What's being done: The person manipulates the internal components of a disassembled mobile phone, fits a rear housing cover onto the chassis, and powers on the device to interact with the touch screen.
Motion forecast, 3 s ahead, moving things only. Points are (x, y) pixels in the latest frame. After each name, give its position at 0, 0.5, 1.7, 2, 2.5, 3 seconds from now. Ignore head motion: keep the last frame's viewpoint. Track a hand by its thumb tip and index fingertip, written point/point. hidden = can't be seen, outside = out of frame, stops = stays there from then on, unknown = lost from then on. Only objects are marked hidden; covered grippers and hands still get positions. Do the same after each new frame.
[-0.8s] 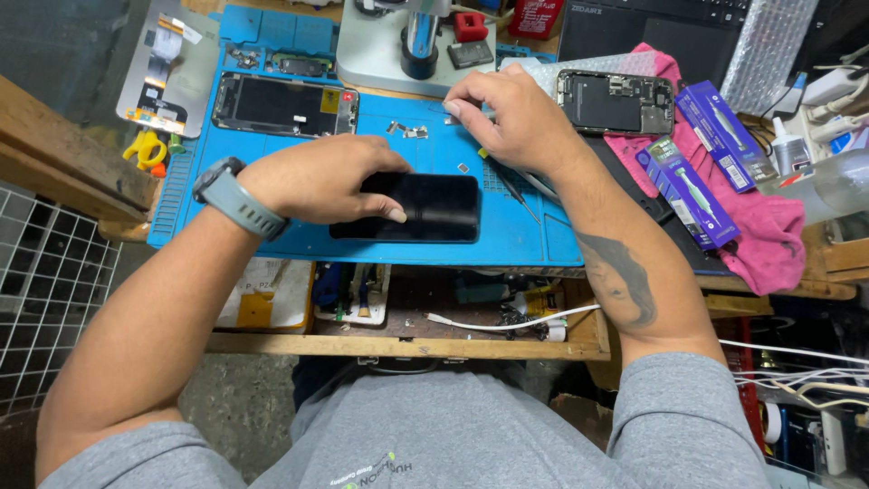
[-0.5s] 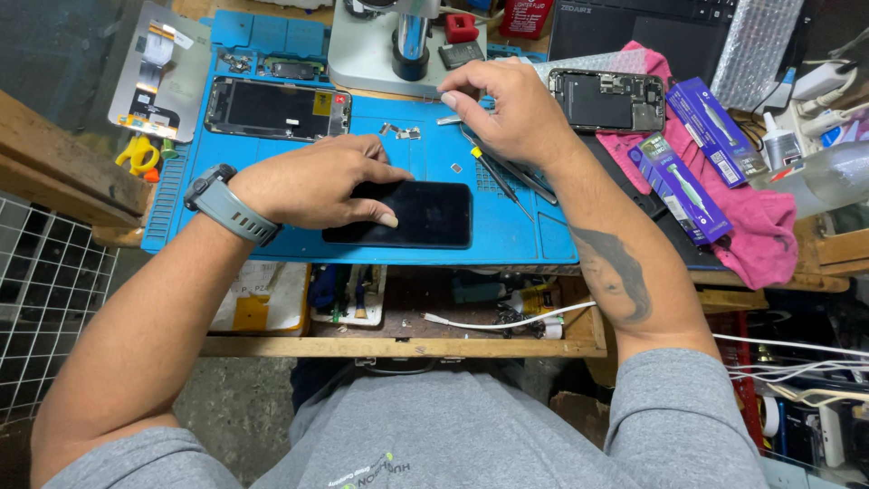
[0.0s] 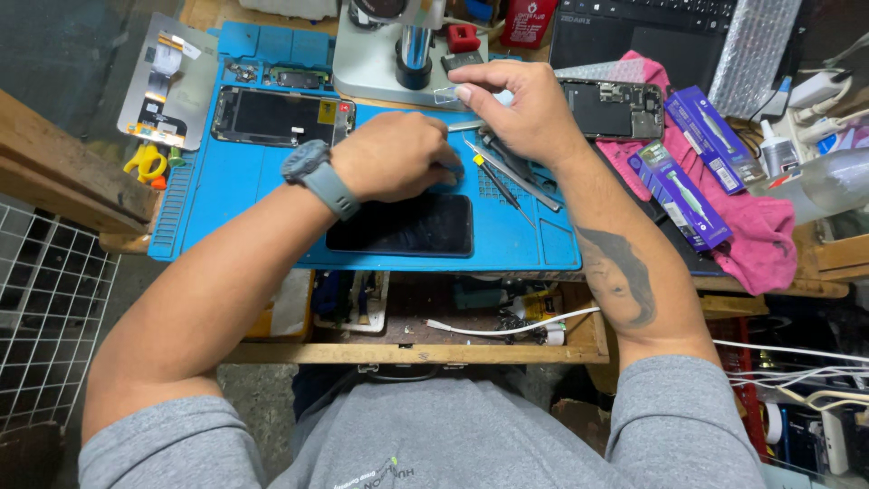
small SIM card tray: (445, 95) (456, 85) (465, 77) (458, 84) (448, 88) (448, 85)
left hand: (447, 186)/(453, 174) (450, 180)/(453, 175) (438, 112)/(432, 107) (434, 97)/(427, 93) (428, 93)/(430, 85) (434, 90)/(435, 79)
right hand: (460, 92)/(453, 75) (468, 86)/(460, 68) (479, 72)/(470, 60) (473, 82)/(464, 68) (469, 86)/(459, 70) (464, 87)/(455, 73)

